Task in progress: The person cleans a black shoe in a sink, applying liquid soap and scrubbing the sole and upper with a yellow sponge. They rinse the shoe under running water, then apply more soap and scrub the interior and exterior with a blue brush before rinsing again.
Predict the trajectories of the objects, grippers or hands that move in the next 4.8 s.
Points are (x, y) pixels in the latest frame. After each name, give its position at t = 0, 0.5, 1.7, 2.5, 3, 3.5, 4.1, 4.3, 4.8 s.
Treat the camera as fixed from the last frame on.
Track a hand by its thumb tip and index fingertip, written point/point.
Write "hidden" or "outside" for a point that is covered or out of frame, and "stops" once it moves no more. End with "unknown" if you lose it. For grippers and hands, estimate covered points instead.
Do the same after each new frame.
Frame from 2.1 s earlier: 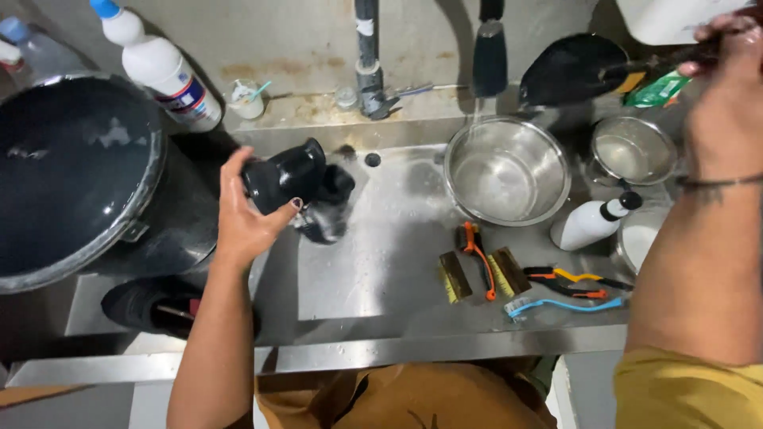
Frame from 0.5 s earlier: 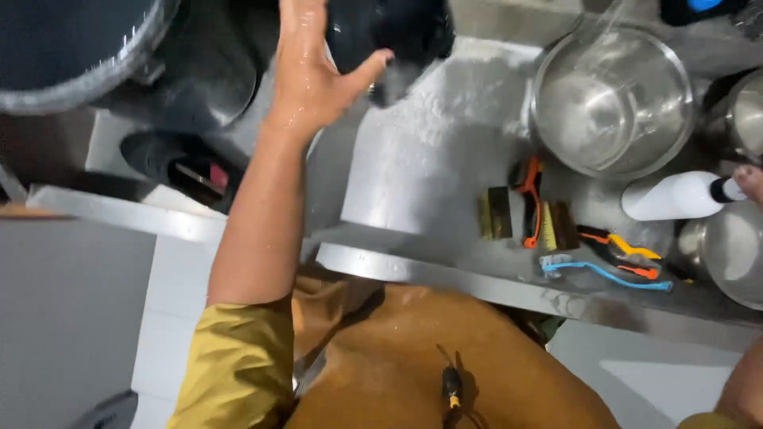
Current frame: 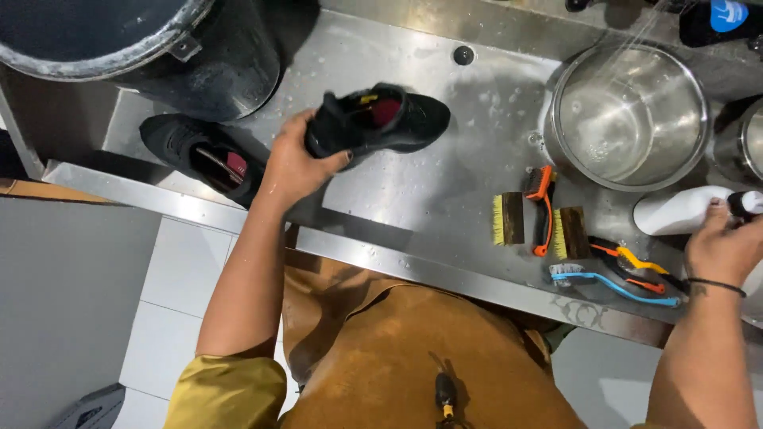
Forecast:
black shoe: (379, 123) (403, 126) (421, 132) (430, 141) (434, 141) (390, 128) (390, 137) stops
white pump bottle: (689, 211) (606, 215) (453, 218) outside (743, 227) (704, 210) stops
blue long-handled brush: (613, 285) (613, 285) (613, 285) (613, 285) (613, 285) (614, 279) (564, 236) (635, 145) (698, 93)
left hand: (346, 155)/(319, 112) (382, 168)/(351, 135) (404, 197)/(368, 173) (412, 198)/(377, 191) (406, 137)/(417, 103) (383, 139)/(374, 97) (377, 142)/(375, 107) (391, 141)/(395, 103) (368, 141)/(356, 100)
right hand: (721, 200)/(740, 200) (705, 209)/(684, 165) (428, 170)/(421, 133) outside (724, 223)/outside (642, 298)/(644, 297) (599, 245)/(577, 236) (679, 177)/(656, 166) (752, 146)/(739, 116)

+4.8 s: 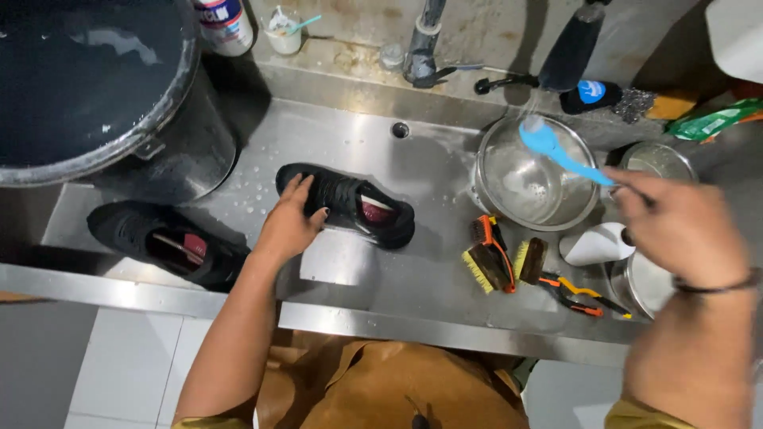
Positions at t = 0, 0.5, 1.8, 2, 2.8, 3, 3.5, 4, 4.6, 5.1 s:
black shoe: (346, 205) (348, 205) (358, 217) (353, 216) (353, 218) (358, 216) (362, 220) (373, 220) (370, 217) (366, 210)
blue long-handled brush: (570, 161) (653, 45) hidden hidden hidden hidden hidden (399, 210) (403, 226) (404, 232)
left hand: (326, 212)/(311, 177) (310, 221)/(301, 175) (332, 237)/(327, 172) (330, 239)/(329, 175) (332, 243)/(334, 177) (333, 244)/(332, 178) (335, 242)/(342, 180) (334, 241)/(345, 179) stops
right hand: (622, 191)/(609, 169) (696, 72)/(684, 54) (382, 212)/(380, 213) (370, 217)/(363, 216) (376, 215)/(377, 218) (387, 209)/(381, 213) (379, 218)/(380, 223) (427, 209)/(425, 218) (416, 229)/(423, 233) (397, 217)/(403, 222)

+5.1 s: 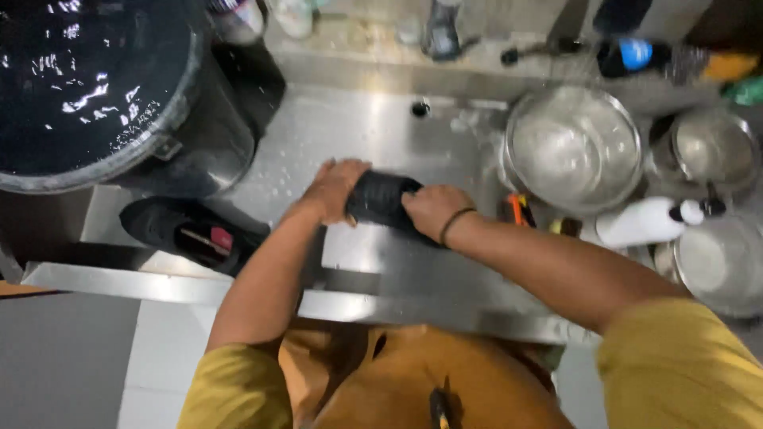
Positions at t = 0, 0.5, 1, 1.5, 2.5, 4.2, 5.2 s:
black shoe: (385, 201) (388, 216) (382, 207) (388, 212) (378, 203) (415, 215) (416, 209)
blue long-handled brush: (425, 225) (427, 230) (428, 223) (430, 216) (455, 187) (411, 173) (419, 190)
left hand: (354, 231)/(367, 171) (354, 235)/(367, 176) (354, 234)/(368, 176) (352, 233)/(366, 176) (362, 252)/(334, 202) (386, 142)/(379, 149) (382, 148)/(373, 155)
right hand: (417, 209)/(423, 213) (443, 227)/(447, 232) (405, 228)/(409, 238) (458, 219)/(464, 229) (500, 195)/(489, 189) (442, 195)/(428, 185) (444, 200)/(438, 202)

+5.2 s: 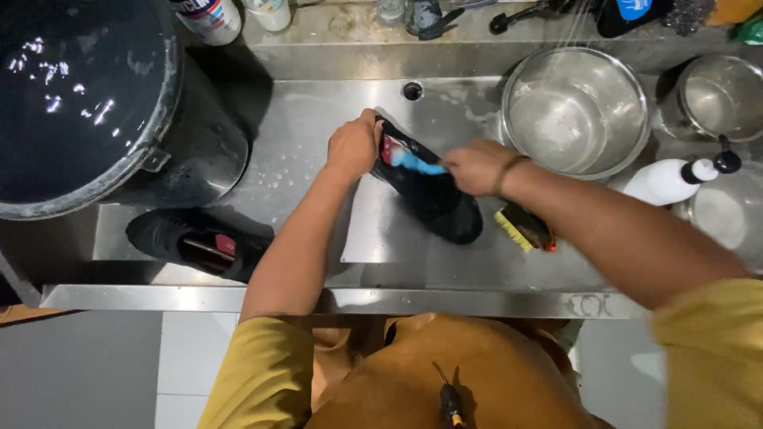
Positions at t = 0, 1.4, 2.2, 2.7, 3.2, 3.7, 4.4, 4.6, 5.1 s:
black shoe: (420, 185) (395, 167) (400, 168) (395, 191) (389, 199) (365, 176) (357, 176) (357, 186) (367, 190)
blue long-handled brush: (421, 164) (500, 175) (416, 176) (455, 213) (574, 145) (413, 190) (405, 188) (407, 189) (411, 192)
left hand: (379, 124)/(371, 133) (377, 162)/(378, 138) (385, 169)/(375, 150) (375, 206)/(366, 182) (364, 212)/(373, 155) (328, 217)/(310, 185) (326, 181)/(319, 183) (318, 191)/(316, 185) (331, 195)/(322, 194)
right hand: (448, 172)/(441, 175) (552, 201)/(530, 182) (433, 180)/(447, 195) (507, 213)/(492, 216) (608, 163)/(590, 155) (426, 207)/(416, 197) (410, 188)/(406, 194) (395, 197)/(388, 199) (393, 207)/(391, 220)

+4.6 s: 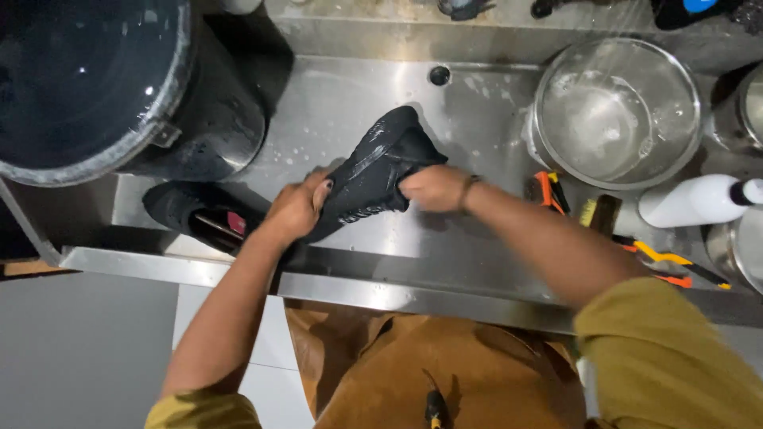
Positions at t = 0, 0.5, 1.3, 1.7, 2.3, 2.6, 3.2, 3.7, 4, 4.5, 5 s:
black shoe: (367, 173) (377, 177) (380, 165) (376, 159) (378, 153) (374, 146) (370, 149) (378, 147) (381, 151) (385, 156) (390, 156)
blue long-handled brush: (420, 178) (424, 182) (431, 188) (428, 172) (428, 154) (425, 138) (408, 185) (414, 148) (417, 151) (425, 191) (417, 183)
left hand: (326, 176)/(325, 169) (340, 181)/(332, 178) (347, 175)/(339, 170) (342, 153)/(333, 151) (370, 136)/(351, 134) (369, 130)/(349, 133) (364, 127)/(349, 138) (369, 133)/(351, 138) (372, 133)/(354, 137) (377, 142)/(359, 144) (380, 144)/(360, 142)
right hand: (407, 186)/(400, 186) (404, 196)/(401, 209) (445, 186)/(436, 190) (462, 183)/(450, 175) (435, 184)/(430, 181) (437, 176)/(428, 167) (430, 181)/(425, 175) (438, 183)/(428, 179) (430, 183)/(419, 174) (438, 198)/(422, 188) (440, 198)/(423, 187)

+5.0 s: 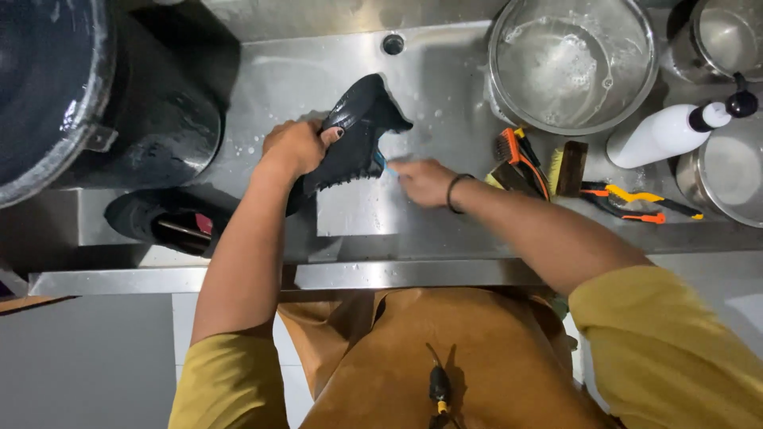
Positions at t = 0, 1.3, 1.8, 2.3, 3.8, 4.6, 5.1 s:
black shoe: (351, 139) (344, 114) (393, 112) (392, 107) (386, 114) (384, 92) (349, 134)
blue long-handled brush: (384, 163) (406, 153) hidden hidden hidden (560, 94) (387, 191)
left hand: (337, 128)/(319, 130) (341, 54)/(308, 34) (430, 11)/(411, 7) (429, 9)/outside (426, 14)/outside (383, 55)/(356, 31) (337, 76)/(311, 81)
right hand: (409, 175)/(392, 167) (442, 178)/(438, 170) (444, 161)/(431, 149) (444, 164)/(419, 146) (437, 155)/(435, 160) (597, 112)/(581, 110) (412, 198)/(396, 197)

